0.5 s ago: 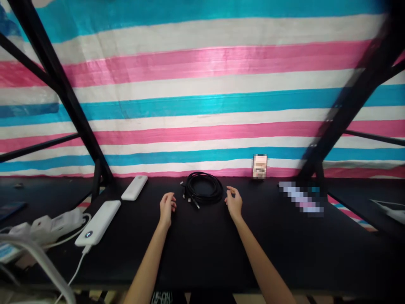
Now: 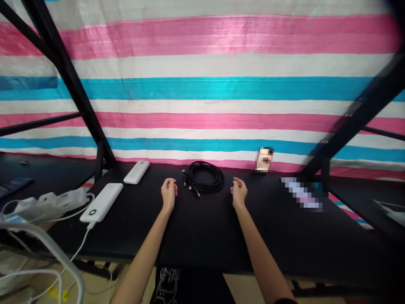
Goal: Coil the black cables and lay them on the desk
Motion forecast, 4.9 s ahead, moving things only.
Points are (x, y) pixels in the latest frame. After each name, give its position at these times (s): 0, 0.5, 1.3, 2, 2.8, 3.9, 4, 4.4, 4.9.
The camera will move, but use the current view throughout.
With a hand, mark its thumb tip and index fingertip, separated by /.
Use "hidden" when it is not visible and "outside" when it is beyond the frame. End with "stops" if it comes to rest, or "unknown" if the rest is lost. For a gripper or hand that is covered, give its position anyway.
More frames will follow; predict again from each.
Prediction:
black cable: (205, 176) (205, 176) (182, 173) (166, 174) (168, 173) (195, 215) (196, 218) (209, 237) (196, 282)
black cable: (204, 177) (204, 177) (181, 175) (166, 175) stops
black cable: (204, 180) (204, 180) (182, 176) (166, 177) stops
right hand: (235, 180)/(233, 178) (229, 182)/(230, 177) (198, 182)/(205, 173) (186, 179)/(187, 173) (187, 182)/(186, 177) (210, 197)/(204, 196) (209, 204)/(207, 198) (228, 222)/(218, 211) unknown

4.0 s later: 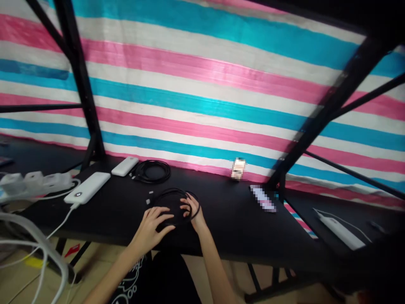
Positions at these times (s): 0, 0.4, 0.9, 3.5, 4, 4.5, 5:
black cable: (173, 208) (180, 225) (162, 252) (96, 238) (140, 241) (156, 222) (165, 224)
left hand: (172, 225)/(174, 218) (157, 226)/(156, 220) (131, 219)/(131, 229) (22, 238)/(56, 213) (105, 277)/(122, 263) (104, 229)/(112, 215) (107, 208)/(113, 200)
right hand: (186, 196)/(185, 193) (199, 212)/(193, 204) unknown

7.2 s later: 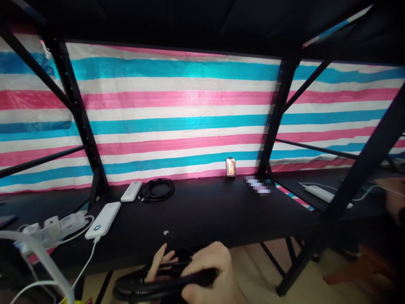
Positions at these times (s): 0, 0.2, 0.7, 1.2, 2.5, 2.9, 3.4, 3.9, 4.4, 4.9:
black cable: (165, 279) (177, 252) (209, 197) (200, 193) (199, 187) (197, 182) stops
black cable: (158, 189) (158, 189) (158, 189) (158, 189) (158, 189) (158, 189) (158, 189) (160, 189) (159, 186) (149, 169)
left hand: (164, 251)/(166, 249) (171, 239)/(176, 232) (196, 196)/(193, 207) (193, 189)/(191, 195) (192, 189)/(185, 191) (191, 192)/(183, 186) (190, 192)/(189, 185) (176, 192)/(172, 189) (170, 184)/(166, 185) (163, 169)/(163, 171)
right hand: (174, 292)/(170, 291) (195, 258)/(187, 270) (225, 185)/(217, 195) (222, 184)/(221, 183) (209, 187)/(208, 188) (206, 184)/(206, 182) (205, 183)/(210, 175) (207, 182)/(204, 182) stops

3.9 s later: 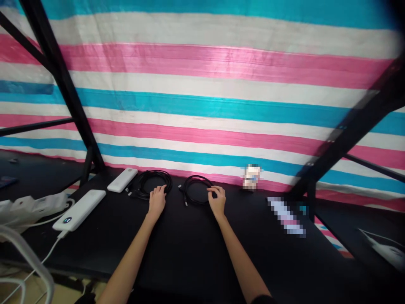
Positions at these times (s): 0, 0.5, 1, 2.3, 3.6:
black cable: (154, 183) (152, 180) (131, 164) (174, 235) (182, 213)
left hand: (170, 194)/(167, 187) (164, 183)/(160, 182) (142, 174)/(146, 174) (152, 233)/(159, 229) (154, 217)/(148, 206)
right hand: (212, 191)/(208, 190) (212, 190)/(208, 190) (213, 191)/(208, 190) (184, 213)/(186, 214) (196, 198)/(194, 197)

